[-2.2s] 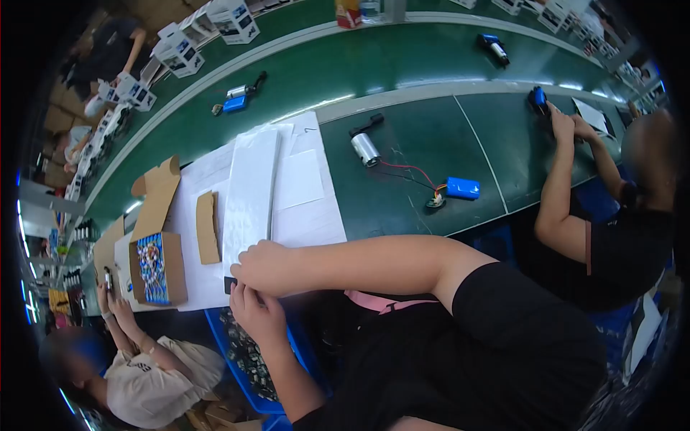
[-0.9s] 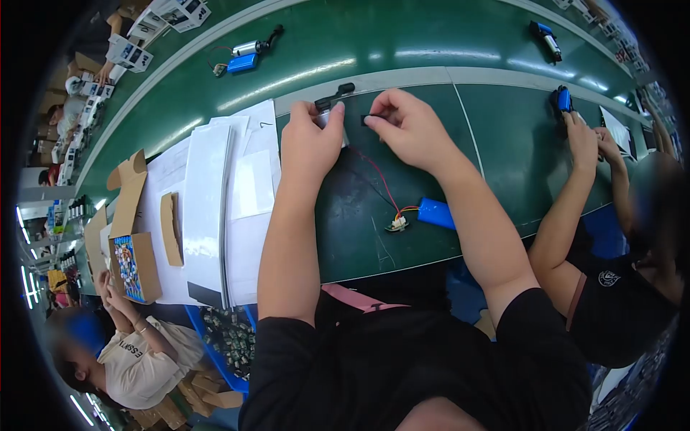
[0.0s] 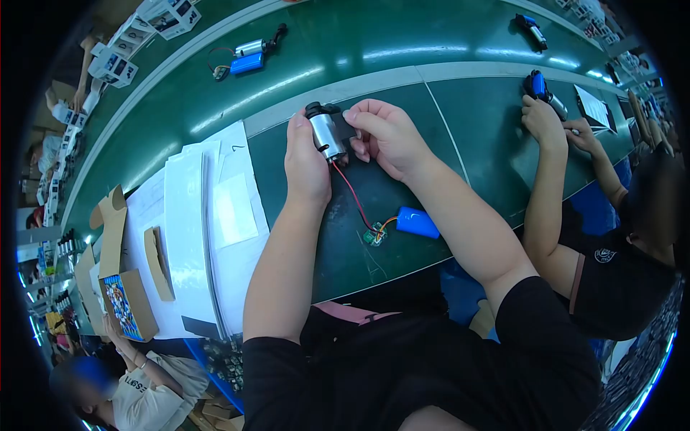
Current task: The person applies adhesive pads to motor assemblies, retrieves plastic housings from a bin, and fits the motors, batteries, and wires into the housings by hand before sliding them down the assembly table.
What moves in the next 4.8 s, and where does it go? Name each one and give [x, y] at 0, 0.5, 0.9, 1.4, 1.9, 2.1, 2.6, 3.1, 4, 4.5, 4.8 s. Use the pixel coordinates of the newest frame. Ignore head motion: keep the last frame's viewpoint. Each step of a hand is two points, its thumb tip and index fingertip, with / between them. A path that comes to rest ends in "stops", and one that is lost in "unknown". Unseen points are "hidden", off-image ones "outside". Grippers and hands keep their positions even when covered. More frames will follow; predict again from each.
silver motor assembly: [326, 134] [329, 135] [330, 134] [330, 133] [338, 136] [338, 138] [324, 139] [341, 137] [360, 134] stops
left hand: [299, 117]/[321, 106] [304, 117]/[330, 107] [305, 116]/[329, 106] [304, 115]/[326, 105] [315, 118]/[330, 106] [314, 119]/[328, 107] [296, 126]/[312, 109] [312, 120]/[332, 111] [341, 114]/[359, 118] stops
right hand: [347, 112]/[351, 121] [342, 116]/[344, 123] [341, 117]/[344, 122] [338, 118]/[343, 123] [342, 118]/[350, 130] [341, 116]/[350, 133] [332, 140]/[346, 146] [352, 121]/[356, 140] [574, 204]/[517, 212] [515, 323]/[465, 318] [479, 332]/[432, 326]

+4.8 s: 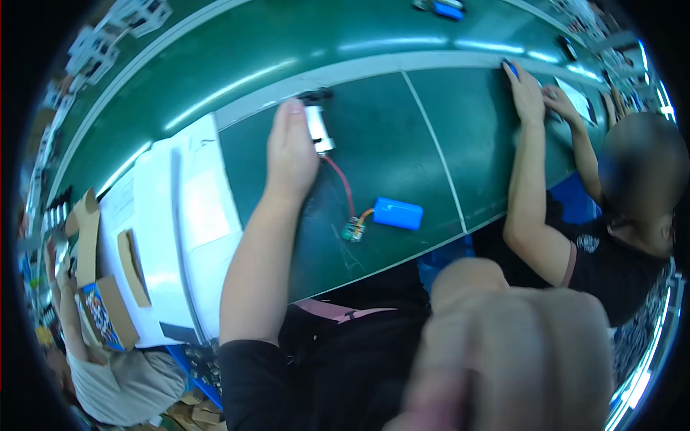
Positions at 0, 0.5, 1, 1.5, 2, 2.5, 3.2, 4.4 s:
left hand: [296, 105]/[314, 107] [301, 100]/[312, 98] [301, 100]/[317, 104] [295, 104]/[308, 99] [298, 104]/[308, 96] [289, 107]/[303, 98] [290, 105]/[296, 96] [305, 81]/[315, 91]
right hand: [434, 329]/[379, 324] [508, 77]/[500, 65] [500, 76]/[497, 63] unknown

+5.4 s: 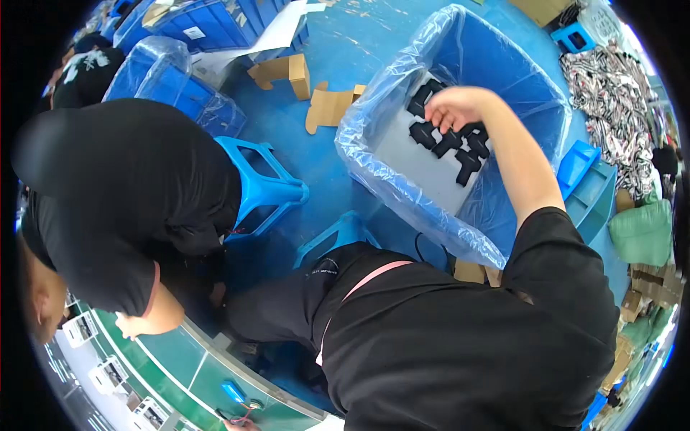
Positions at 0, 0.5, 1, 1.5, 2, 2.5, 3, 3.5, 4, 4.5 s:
silver motor assembly: [235, 421] [244, 419] [246, 419] [248, 418] [250, 424] stops
black plastic housing: [423, 135] [421, 135] [425, 137] [454, 148] [505, 65] [271, 396] outside outside outside outside
left hand: [214, 416]/[222, 410] [223, 416]/[234, 415] [236, 418]/[243, 419] [243, 430]/[251, 423] outside outside outside outside outside outside
right hand: [429, 108]/[430, 118] [420, 131]/[430, 136] [400, 118]/[418, 119] [424, 116]/[438, 113] [483, 89]/[491, 67] [296, 409]/[257, 371] outside/[251, 426] outside outside/[243, 416] [256, 428]/[245, 412]

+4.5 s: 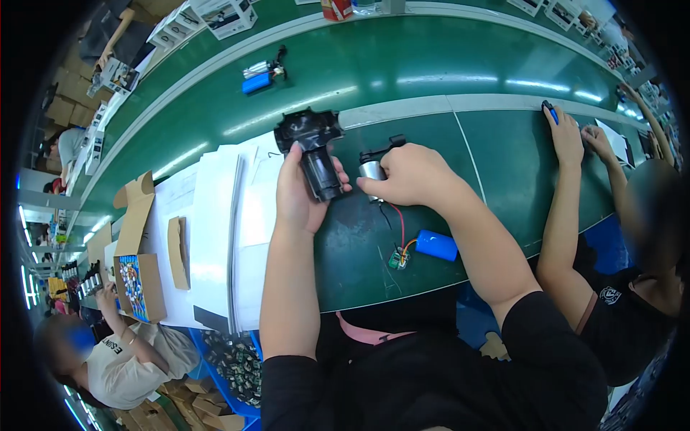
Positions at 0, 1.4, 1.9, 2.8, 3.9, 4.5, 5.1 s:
silver motor assembly: [372, 176] [352, 177] [330, 173] [333, 177] [321, 184] [335, 176] [354, 221]
blue battery pack: [437, 246] [437, 246] [437, 246] [437, 246] [437, 246] [437, 246] [439, 294]
small green circuit board: [399, 259] [399, 259] [399, 259] [399, 259] [399, 259] [399, 259] [414, 308]
black plastic housing: [312, 142] [341, 147] [330, 137] [332, 137] [317, 139] [321, 132] [353, 176]
left hand: [293, 144]/[329, 145] [327, 151]/[358, 150] [307, 150]/[340, 150] [317, 150]/[343, 151] [318, 160]/[335, 162] [320, 145]/[335, 154] [365, 197]/[342, 230]
right hand: [366, 186]/[397, 187] [346, 180]/[375, 190] [364, 137]/[368, 173] [334, 173]/[356, 201] [335, 186]/[346, 204] [395, 228]/[407, 200] [444, 304]/[423, 292]

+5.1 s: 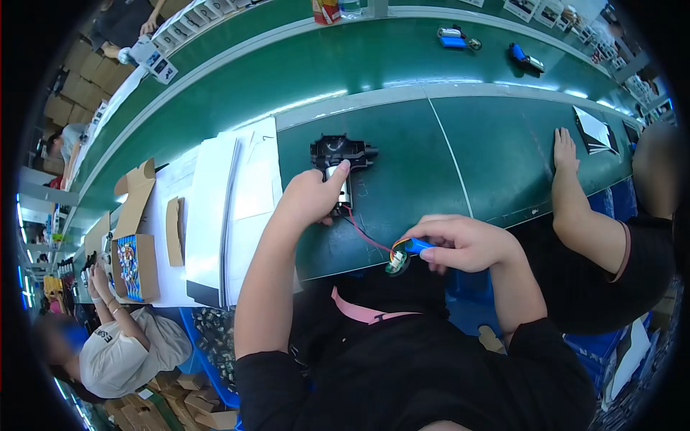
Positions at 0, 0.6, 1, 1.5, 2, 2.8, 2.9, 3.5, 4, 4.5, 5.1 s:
blue battery pack: [419, 248] [416, 241] [402, 260] [367, 219] [333, 150] [330, 150] [329, 150] [328, 150] [327, 152] [325, 153] hidden
small green circuit board: [397, 263] [366, 248] [349, 251] [329, 240] hidden hidden hidden hidden hidden hidden hidden
left hand: [349, 163]/[329, 198] [369, 263]/[374, 243] [352, 253]/[346, 225] [339, 245]/[325, 228] [293, 153]/[304, 153] [292, 158]/[300, 165] [291, 158]/[300, 165] [296, 159]/[302, 168] [295, 154]/[304, 153] [291, 143]/[310, 163] [296, 160]/[306, 168]
right hand: [424, 253]/[404, 244] [402, 224]/[382, 237] [398, 276]/[365, 261] [373, 233]/[352, 215] [335, 152]/[326, 140] [340, 154]/[324, 144] [342, 153]/[323, 144] [341, 153]/[323, 148] [312, 173]/[301, 154] stops

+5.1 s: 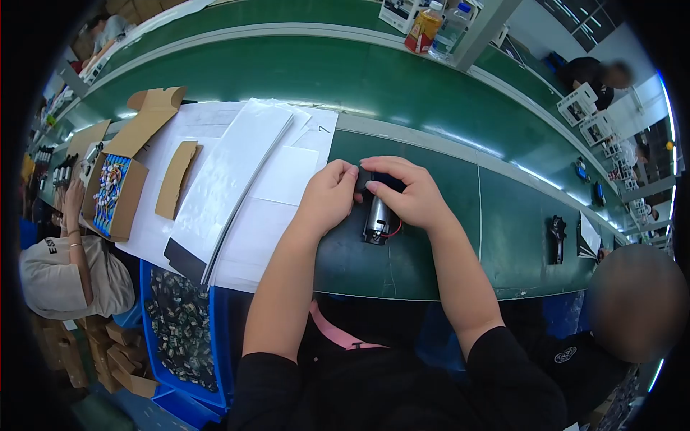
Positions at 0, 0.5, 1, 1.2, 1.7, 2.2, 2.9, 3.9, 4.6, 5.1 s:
silver motor assembly: [378, 215] [377, 214] [377, 213] [377, 213] [377, 215] [376, 217] [376, 219] [377, 213] [401, 237] [401, 237]
blue battery pack: hidden hidden hidden [376, 174] hidden hidden [378, 175] [391, 177] [380, 202] [379, 207]
black plastic housing: [383, 183] [381, 179] [385, 176] [384, 178] [383, 179] [380, 182] [376, 187] [383, 187] [384, 205] [387, 211]
left hand: [355, 169]/[358, 180] [351, 179]/[350, 176] [354, 178]/[352, 174] [354, 177]/[352, 172] [343, 192]/[359, 177] [348, 188]/[363, 168] [350, 173]/[357, 177] [366, 176]/[364, 165] [366, 224]/[360, 216] [353, 253]/[360, 220]
right hand: [372, 187]/[368, 166] [366, 182]/[362, 164] [364, 177]/[362, 164] [363, 178]/[363, 164] [363, 176]/[365, 165] [363, 175]/[363, 165] [364, 180]/[365, 163] [408, 147]/[407, 141] [408, 149]/[406, 150] [412, 239]/[418, 234]

